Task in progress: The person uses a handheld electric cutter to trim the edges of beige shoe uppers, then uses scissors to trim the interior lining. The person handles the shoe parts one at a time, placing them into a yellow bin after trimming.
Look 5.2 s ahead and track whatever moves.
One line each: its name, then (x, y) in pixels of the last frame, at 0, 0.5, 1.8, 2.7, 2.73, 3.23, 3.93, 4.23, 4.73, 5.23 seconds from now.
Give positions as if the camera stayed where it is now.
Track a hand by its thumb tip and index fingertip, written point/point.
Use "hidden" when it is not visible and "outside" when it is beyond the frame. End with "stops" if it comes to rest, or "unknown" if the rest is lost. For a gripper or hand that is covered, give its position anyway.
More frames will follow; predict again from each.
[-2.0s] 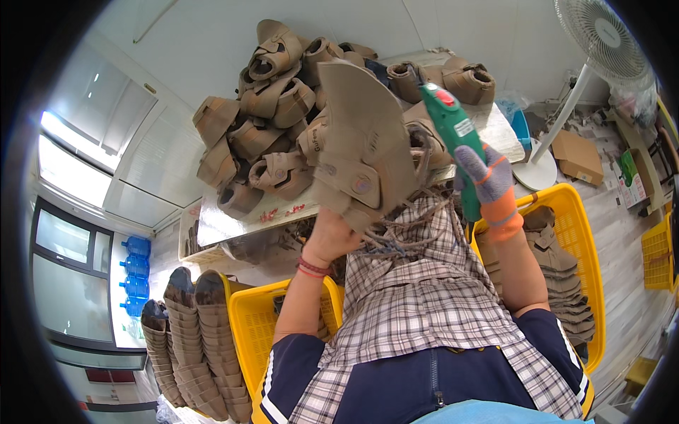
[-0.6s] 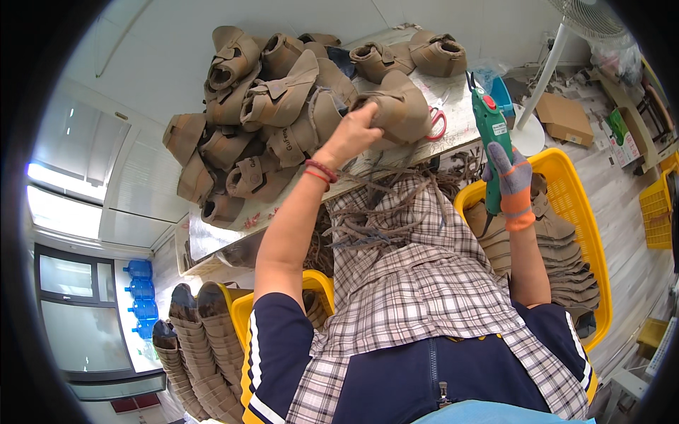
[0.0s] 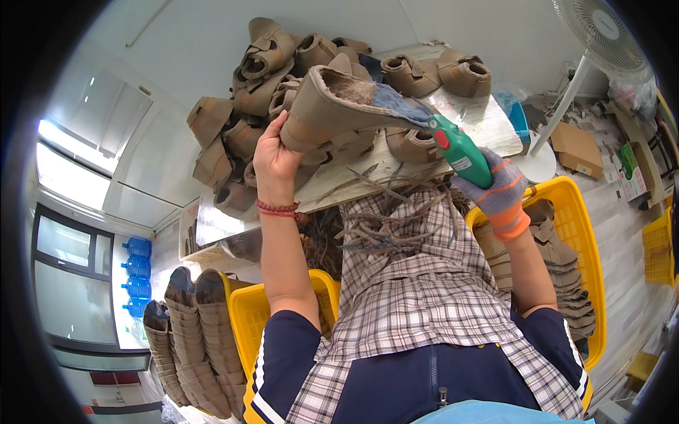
green electric cutter: (458, 151) (452, 164) (439, 170) (445, 174) (445, 171) (455, 149) (523, 149) (535, 163) (530, 160) (516, 154)
beige shoe upper: (339, 109) (331, 128) (352, 134) (361, 127) (360, 127) (380, 131) (400, 66) stops
beige shoe upper: (412, 144) (412, 144) (412, 144) (412, 144) (412, 144) (412, 144) (412, 144) (462, 110) (437, 106) (403, 129)
left hand: (280, 113)/(296, 97) (279, 134)/(294, 121) (308, 136)/(323, 118) (362, 184)/(364, 163) (363, 185)/(367, 166) (379, 206)/(399, 188) (366, 67)/(370, 61) (436, 126)/(425, 124) (424, 141)/(422, 140) (394, 144)/(396, 149)
right hand: (456, 178)/(477, 151) (453, 191)/(472, 163) (442, 199)/(457, 167) (444, 212)/(457, 180) (443, 209)/(456, 179) (454, 180)/(459, 169) (521, 172)/(517, 179) (532, 173)/(527, 182) (527, 175)/(522, 183) (516, 170)/(512, 176)

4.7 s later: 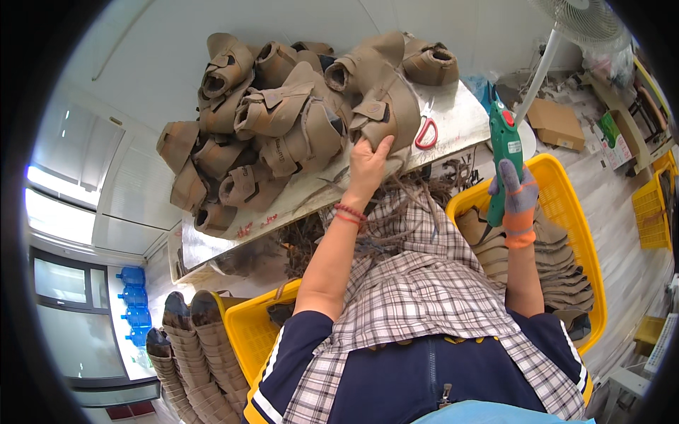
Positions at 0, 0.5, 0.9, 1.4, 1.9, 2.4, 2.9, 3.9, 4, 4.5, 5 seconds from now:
green electric cutter: (505, 145) (483, 144) (402, 169) (375, 202) (374, 203) (359, 213) (364, 191) (465, 121) (471, 122) (452, 106) (441, 118)
beige shoe upper: (384, 108) (363, 132) (286, 161) (274, 188) (286, 183) (278, 174) (286, 148) (335, 176) (337, 177) (379, 203) (328, 225)
left hand: (392, 138)/(390, 137) (362, 145)/(365, 150) (234, 167)/(248, 150) (229, 198)/(237, 183) (244, 187)/(254, 172) (246, 194)/(254, 165) (310, 196)/(302, 176) (342, 250)/(345, 226) (339, 253)/(342, 230) (373, 236)/(363, 228) (319, 252)/(308, 246)
right hand: (503, 161)/(499, 170) (491, 157)/(488, 164) (428, 183)/(440, 152) (409, 211)/(421, 177) (405, 214)/(415, 177) (391, 226)/(402, 187) (387, 212)/(400, 178) (463, 119)/(463, 128) (465, 119)/(469, 127) (452, 113)/(470, 98) (412, 122)/(427, 117)

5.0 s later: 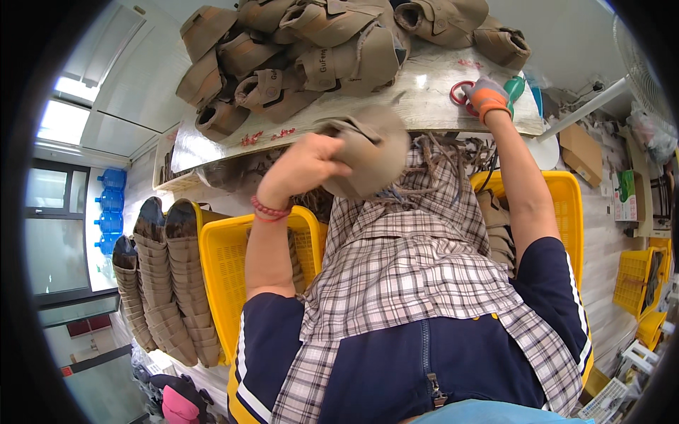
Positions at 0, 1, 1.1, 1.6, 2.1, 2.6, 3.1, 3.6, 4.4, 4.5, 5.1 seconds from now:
red-handled scissors: (463, 92) (463, 92) (463, 92) (463, 92) (463, 92) (463, 92) (464, 80) (464, 70) (462, 74) (460, 74) (455, 128)
beige shoe upper: (364, 151) (438, 87) (438, 87) (438, 87) (438, 87) (438, 87) (445, 84) (382, 42) (383, 183) stops
bunch of fabric trimmings: (398, 194) (398, 194) (398, 194) (363, 177) (306, 175) hidden hidden hidden hidden hidden hidden
left hand: (345, 177)/(335, 167) (457, 177)/(465, 157) (457, 182)/(464, 162) (366, 175)/(361, 149) (305, 154)/(301, 153) (311, 162)/(313, 170) (415, 108)/(413, 87) (351, 48)/(350, 36) (352, 60)/(340, 55) (349, 60)/(343, 60) (320, 194)/(335, 192)
right hand: (465, 89)/(479, 91) (484, 134)/(489, 126) (485, 139)/(489, 131) (482, 170)/(482, 163) (490, 171)/(488, 162) (500, 94)/(498, 88) (484, 76)/(482, 73) (468, 79)/(477, 74) (467, 87)/(474, 79) (467, 86)/(473, 78) (460, 133)/(472, 128)

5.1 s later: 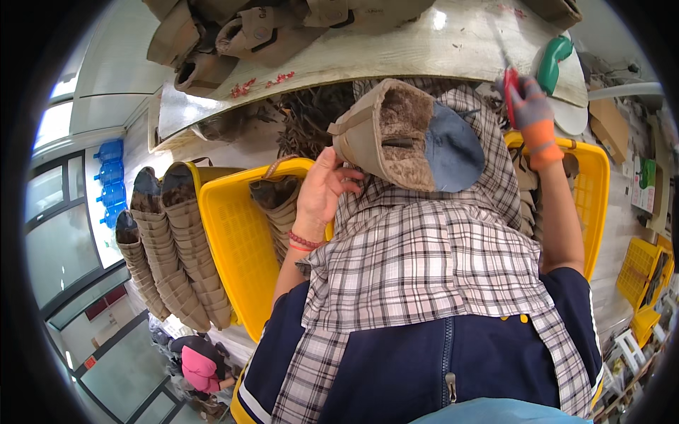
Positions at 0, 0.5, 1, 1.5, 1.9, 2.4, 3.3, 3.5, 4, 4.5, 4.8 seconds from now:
red-handled scissors: (510, 85) (450, 171) (445, 176) (436, 137) (429, 148) (418, 147) (483, 126) (549, 138) (553, 165) (542, 171) (536, 171)
beige shoe upper: (406, 136) (400, 147) (402, 151) (394, 150) (392, 151) (389, 151) (391, 139) (480, 148) (473, 146) stops
left hand: (330, 151)/(348, 147) (342, 172)/(351, 158) (342, 178)/(350, 162) (337, 178)/(348, 160) (341, 178)/(348, 160) (339, 183)/(347, 164) (346, 169)/(343, 144) (453, 173)/(461, 146) (473, 164)/(484, 156) (467, 183)/(493, 168) (471, 189)/(493, 176)
right hand: (500, 85)/(512, 80) (464, 195)/(471, 167) (464, 192)/(468, 173) (446, 152)/(454, 136) (444, 159)/(450, 145) (449, 159)/(448, 152) (487, 156)/(497, 127) (534, 148)/(530, 149) (542, 192)/(559, 177) (550, 202)/(564, 186) (545, 205)/(559, 185)

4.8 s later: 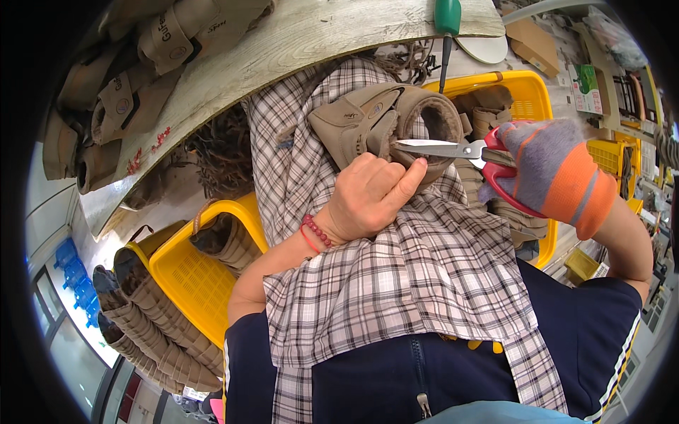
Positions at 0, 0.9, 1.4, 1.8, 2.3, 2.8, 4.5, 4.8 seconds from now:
red-handled scissors: (474, 152) (468, 155) (510, 113) (400, 127) (316, 195) (313, 162) (382, 126) (382, 111)
beige shoe upper: (387, 129) (389, 131) (383, 137) (278, 163) (282, 179) (283, 176) (285, 157) (285, 157)
beige shoe upper: (127, 106) (127, 106) (127, 106) (127, 106) (127, 106) (127, 106) (114, 133) (125, 176)
left hand: (401, 183)/(423, 163) (401, 184)/(423, 166) (396, 183)/(400, 175) (237, 194)/(242, 172) (225, 175)/(236, 153) (229, 175)/(237, 155) (102, 164)/(87, 158) (81, 244)/(89, 222)
right hand: (493, 174)/(505, 144) (488, 178)/(498, 146) (509, 144)/(519, 117) (375, 139)/(384, 120) (338, 200)/(339, 179) (337, 168)/(344, 144) (387, 140)/(393, 116) (384, 132)/(388, 100)

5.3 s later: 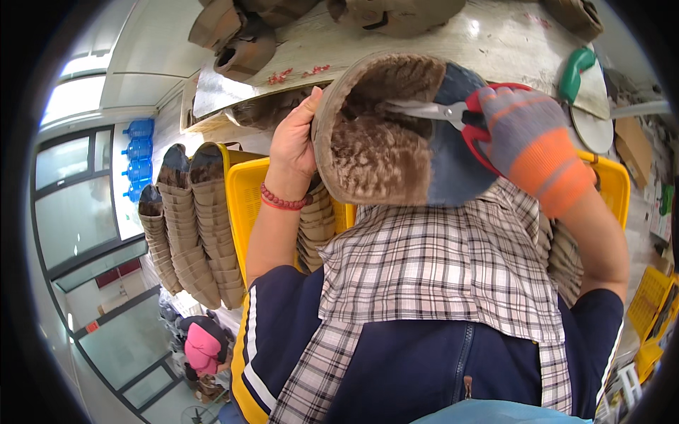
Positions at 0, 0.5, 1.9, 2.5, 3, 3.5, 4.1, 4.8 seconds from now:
red-handled scissors: (456, 113) (454, 116) (532, 120) (524, 110) (483, 127) (525, 145) (510, 101) (451, 79)
beige shoe upper: outside outside outside outside outside outside (386, 77) (405, 94)
beige shoe upper: hidden hidden (406, 131) (418, 132) (431, 140) (436, 138) (441, 155) (441, 155)
beige shoe upper: (395, 129) (398, 123) (513, 131) (495, 143) (492, 140) (496, 142) (493, 146) (493, 146)
left hand: (314, 96)/(335, 93) (314, 95)/(338, 96) (325, 110)/(334, 117) (374, 127)/(388, 107) (389, 111)/(395, 108) outside (302, 104)/(318, 92) (324, 103)/(344, 93)
right hand: (484, 133)/(490, 106) (476, 130)/(482, 106) (497, 118)/(512, 99) (477, 132)/(482, 109) (462, 139)/(465, 131) (511, 149)/(506, 141) (529, 125)/(533, 96) (481, 86)/(481, 57)

